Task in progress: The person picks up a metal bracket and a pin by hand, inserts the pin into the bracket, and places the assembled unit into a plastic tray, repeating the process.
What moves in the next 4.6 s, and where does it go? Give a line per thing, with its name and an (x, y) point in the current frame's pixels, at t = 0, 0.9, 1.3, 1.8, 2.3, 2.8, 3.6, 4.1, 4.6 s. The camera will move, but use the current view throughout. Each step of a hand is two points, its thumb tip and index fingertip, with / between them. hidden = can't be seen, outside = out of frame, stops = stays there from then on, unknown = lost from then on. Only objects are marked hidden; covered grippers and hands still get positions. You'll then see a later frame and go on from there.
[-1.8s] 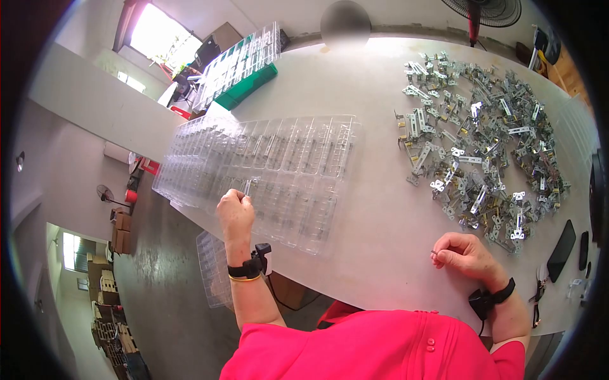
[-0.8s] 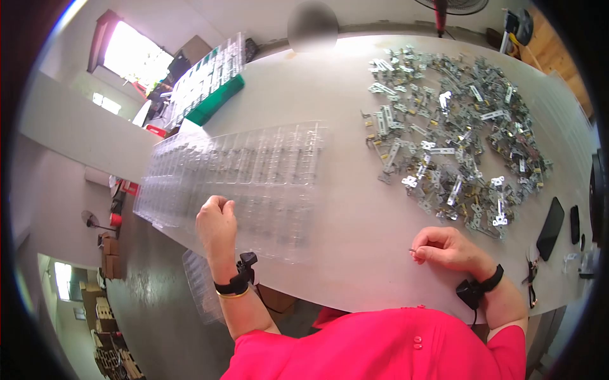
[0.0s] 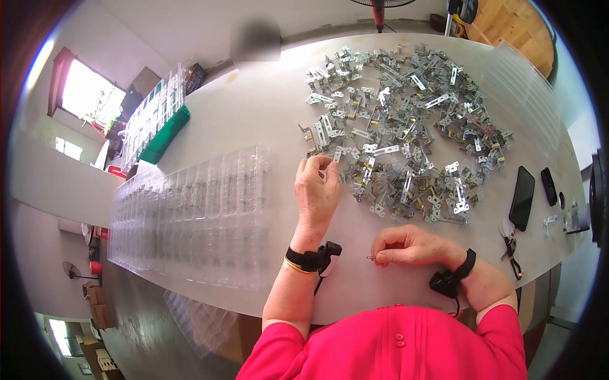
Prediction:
small metal pin: (370, 257) (371, 255) (373, 240) (393, 204) stops
slotted metal bracket: (336, 159) (335, 153) (367, 183) (371, 189) (372, 190) (369, 192) (372, 193) stops
left hand: (335, 164)/(329, 161) (337, 161)/(336, 157) (358, 177)/(362, 178) (367, 187)/(374, 183) (368, 192)/(373, 187) (368, 194)/(370, 188) (366, 191)/(371, 191) (367, 191)/(371, 192) (371, 195)/(374, 191)
right hand: (380, 259)/(379, 261) (379, 257)/(379, 261) (383, 244)/(380, 250) (402, 214)/(395, 216) (400, 212)/(394, 214) (398, 212)/(396, 210) (404, 209)/(401, 205) (406, 208)/(402, 204) (403, 209)/(400, 200)

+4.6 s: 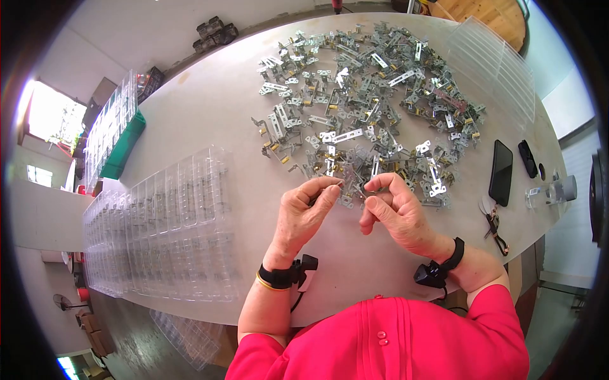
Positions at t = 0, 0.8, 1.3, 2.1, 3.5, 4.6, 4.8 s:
slotted metal bracket: (339, 185) (355, 213) (337, 188) (347, 198) (336, 197) (332, 210) (331, 220)
left hand: (335, 187)/(339, 183) (356, 213)/(357, 206) (326, 182)/(336, 187) (340, 197)/(344, 198) (290, 172)/(342, 181) (322, 189)/(335, 199) (333, 197)/(338, 211)
right hand: (372, 200)/(368, 189) (373, 198)/(372, 203) (367, 206)/(363, 208) (369, 203)/(362, 197) (372, 202)/(369, 195) (364, 211)/(363, 211) (368, 213)/(366, 213)

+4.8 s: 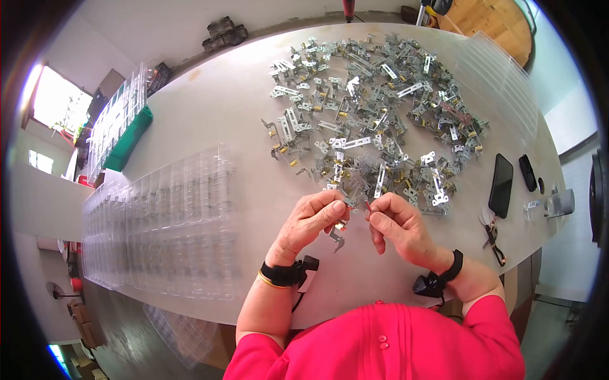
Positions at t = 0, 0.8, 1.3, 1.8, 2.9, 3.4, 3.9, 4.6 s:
small metal pin: (368, 206) (363, 212) (365, 208) (361, 221) (366, 203) (366, 204) (365, 208) (364, 212)
slotted metal bracket: (338, 223) (333, 223) (339, 219) (351, 214) (337, 219) (337, 219) (340, 221) (370, 232)
left hand: (341, 201)/(344, 215) (345, 205)/(338, 216) (347, 214)/(340, 219) (354, 224)/(349, 223) (345, 201)/(345, 213) (346, 204)/(346, 214) (349, 211)/(345, 217) (365, 238)/(357, 232)
right hand: (374, 218)/(372, 218) (371, 220)/(371, 221) (373, 215)/(367, 201) (367, 223)/(367, 223) (374, 214)/(373, 216) (374, 213)/(373, 216) (374, 209)/(365, 207) (372, 215)/(367, 215)

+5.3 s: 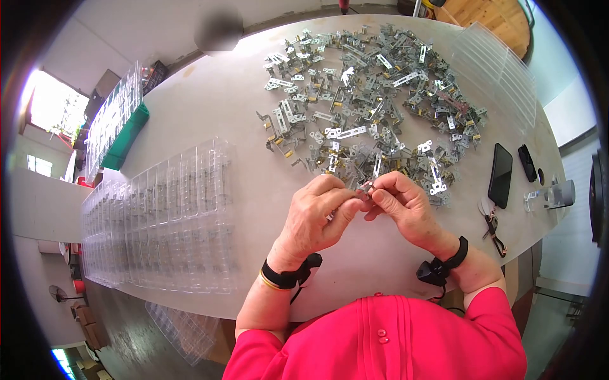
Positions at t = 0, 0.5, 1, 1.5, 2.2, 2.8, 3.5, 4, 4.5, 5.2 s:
small metal pin: (371, 189) (378, 178) (373, 184) (365, 194) (367, 192) (381, 182) (382, 182) (358, 213) (349, 229) (348, 230)
slotted metal bracket: (360, 194) (365, 190) (352, 184) (357, 187) (340, 179) (365, 188) (360, 188) (329, 161) (177, 195) (164, 248)
left hand: (359, 203)/(353, 198) (357, 203)/(357, 194) (354, 196)/(349, 178) (356, 199)/(354, 176) (348, 189)/(337, 172) (360, 198)/(354, 187) (360, 199)/(351, 188) (328, 172)/(317, 164) (180, 208)/(180, 208) (165, 255)/(163, 259)
right hand: (379, 193)/(373, 190) (385, 182)/(377, 178) (378, 192)/(375, 189) (372, 197)/(368, 194) (371, 200)/(368, 199) (383, 193)/(376, 191) (385, 191)/(377, 188) (367, 217)/(364, 218) (356, 234)/(354, 234) unknown

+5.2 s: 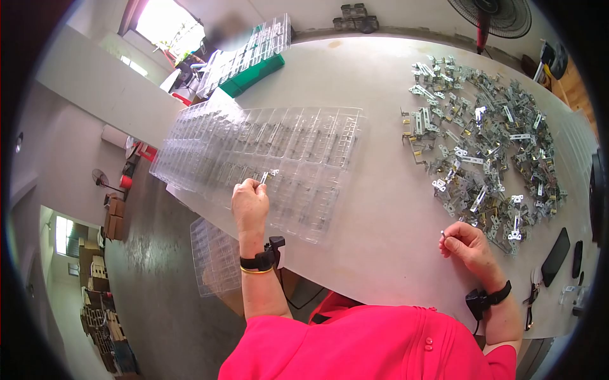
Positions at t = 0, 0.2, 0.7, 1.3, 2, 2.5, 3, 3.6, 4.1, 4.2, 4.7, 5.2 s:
tangled metal brackets: (448, 174) (448, 174) (448, 174) (448, 174) (454, 165) (454, 159) (453, 162) (459, 157) (453, 163) (451, 163) (449, 166) (451, 175)
left hand: (263, 185)/(257, 187) (263, 184)/(258, 186) (273, 181)/(267, 181) (452, 173)/(450, 168) (462, 159)/(453, 144) (460, 152)/(455, 137) (462, 154)/(457, 140) (472, 153)/(470, 141) (462, 154)/(462, 142) (460, 156)/(462, 143) (457, 156)/(458, 146) (460, 160)/(461, 150)

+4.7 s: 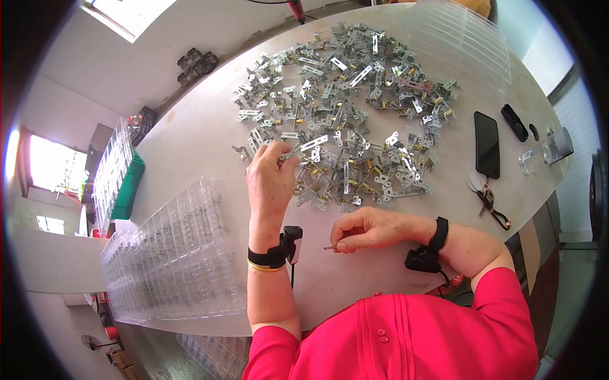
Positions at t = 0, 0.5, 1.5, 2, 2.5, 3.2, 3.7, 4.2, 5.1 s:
small metal pin: (328, 248) (325, 237) (313, 190) (318, 191) (320, 193) (327, 181) stops
tangled metal brackets: (298, 169) (303, 177) (309, 185) (314, 185) (313, 195) (304, 197) (302, 200) (294, 192) (331, 217)
left hand: (294, 158)/(288, 148) (297, 161)/(292, 151) (305, 167)/(298, 158) (307, 167)/(299, 159) (309, 174)/(302, 166) (301, 174)/(295, 162) (300, 179)/(295, 166) (287, 168)/(282, 157) (340, 196)/(329, 162)
right hand: (340, 249)/(338, 250) (338, 241)/(334, 240) (327, 196)/(322, 188) (331, 194)/(328, 187) (334, 196)/(327, 191) (335, 187)/(331, 184) (336, 189)/(332, 186) (340, 184)/(336, 179) (343, 184)/(337, 176)

